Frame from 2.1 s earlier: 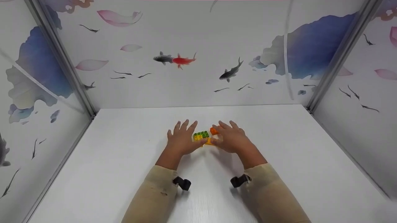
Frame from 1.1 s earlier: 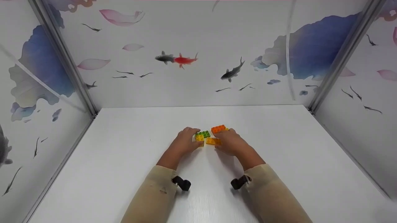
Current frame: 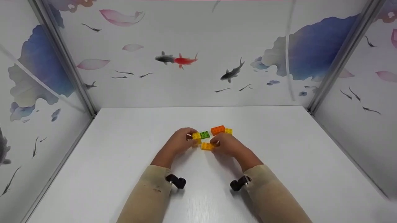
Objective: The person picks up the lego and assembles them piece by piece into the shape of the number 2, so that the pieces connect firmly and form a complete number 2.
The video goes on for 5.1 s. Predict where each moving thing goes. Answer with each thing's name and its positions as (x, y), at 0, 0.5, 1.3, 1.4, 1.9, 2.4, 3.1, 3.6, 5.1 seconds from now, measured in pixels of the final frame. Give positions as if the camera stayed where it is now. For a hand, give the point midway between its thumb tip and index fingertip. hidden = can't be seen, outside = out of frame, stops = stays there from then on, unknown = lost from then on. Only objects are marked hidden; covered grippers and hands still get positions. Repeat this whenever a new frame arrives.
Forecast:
long amber lego brick: (208, 147) (202, 151) stops
tall yellow lego block: (197, 138) (197, 140) (196, 146) stops
left hand: (201, 137) (201, 140) (200, 146) stops
right hand: (214, 148) (210, 151) (207, 152) (208, 152) (208, 152) (208, 152) (208, 151) (208, 151) (223, 128)

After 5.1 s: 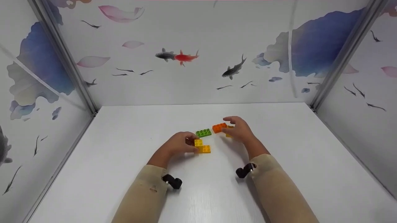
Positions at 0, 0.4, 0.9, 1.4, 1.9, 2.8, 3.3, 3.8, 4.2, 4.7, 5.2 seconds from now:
long orange lego brick: (219, 128) (220, 127) (219, 128) (220, 124) (222, 123) (211, 128) (204, 135) (203, 139) stops
right hand: (225, 126) (223, 128) (224, 129) (224, 125) (226, 124) (215, 130) (209, 136) (208, 139) stops

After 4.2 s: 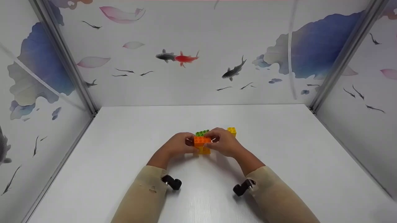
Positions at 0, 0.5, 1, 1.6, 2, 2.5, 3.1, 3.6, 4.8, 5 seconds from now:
right hand: (207, 142) (207, 142) (207, 142) (208, 142) (207, 142) (208, 142) (215, 133) (232, 124) (235, 132) (235, 131)

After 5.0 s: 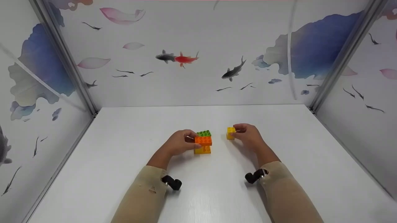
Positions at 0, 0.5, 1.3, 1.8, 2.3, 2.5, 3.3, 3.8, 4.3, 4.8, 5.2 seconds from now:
tall yellow lego block: (231, 133) (226, 129) (213, 131) (209, 135) stops
right hand: (235, 131) (229, 127) (216, 130) (212, 133) (211, 133) unknown

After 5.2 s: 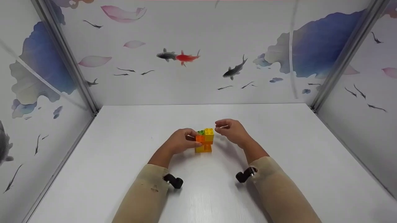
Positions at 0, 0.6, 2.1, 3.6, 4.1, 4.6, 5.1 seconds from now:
flat green lego plate: (201, 132) (201, 132) (209, 127) (210, 122) (206, 126) (205, 129) (205, 130)

